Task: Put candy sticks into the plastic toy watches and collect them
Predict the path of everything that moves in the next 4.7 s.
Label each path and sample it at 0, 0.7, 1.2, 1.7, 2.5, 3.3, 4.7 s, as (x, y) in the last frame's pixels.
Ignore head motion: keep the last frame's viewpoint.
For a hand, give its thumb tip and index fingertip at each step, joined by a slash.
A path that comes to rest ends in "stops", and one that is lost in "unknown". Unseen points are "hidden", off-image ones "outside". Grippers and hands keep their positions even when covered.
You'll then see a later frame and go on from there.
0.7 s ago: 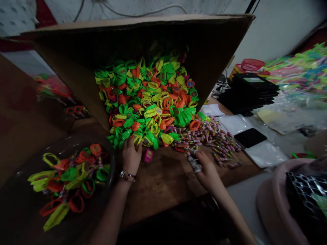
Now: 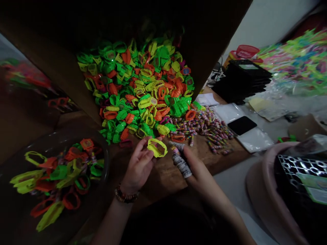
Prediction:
yellow plastic toy watch: (157, 148) (162, 152) (161, 153) (85, 174) stops
pink plastic toy watch: (149, 145) (149, 145) (149, 145) (149, 145) (153, 150) (157, 157) (61, 163)
wrapped candy stick: (177, 146) (176, 159) (168, 160) (141, 160) (89, 160) stops
wrapped candy stick: hidden hidden hidden hidden (171, 150) (176, 148) (73, 155)
left hand: (153, 150)/(151, 137) (158, 157)/(158, 141) (160, 158)/(159, 143) (120, 156)/(110, 140) (152, 147)/(149, 142) (164, 158)/(162, 145) (130, 144)/(133, 139)
right hand: (178, 161)/(171, 153) (170, 167)/(173, 169) (168, 164)/(175, 173) (198, 145)/(191, 142) (169, 158)/(166, 154) (179, 161)/(173, 158) (195, 144)/(190, 144)

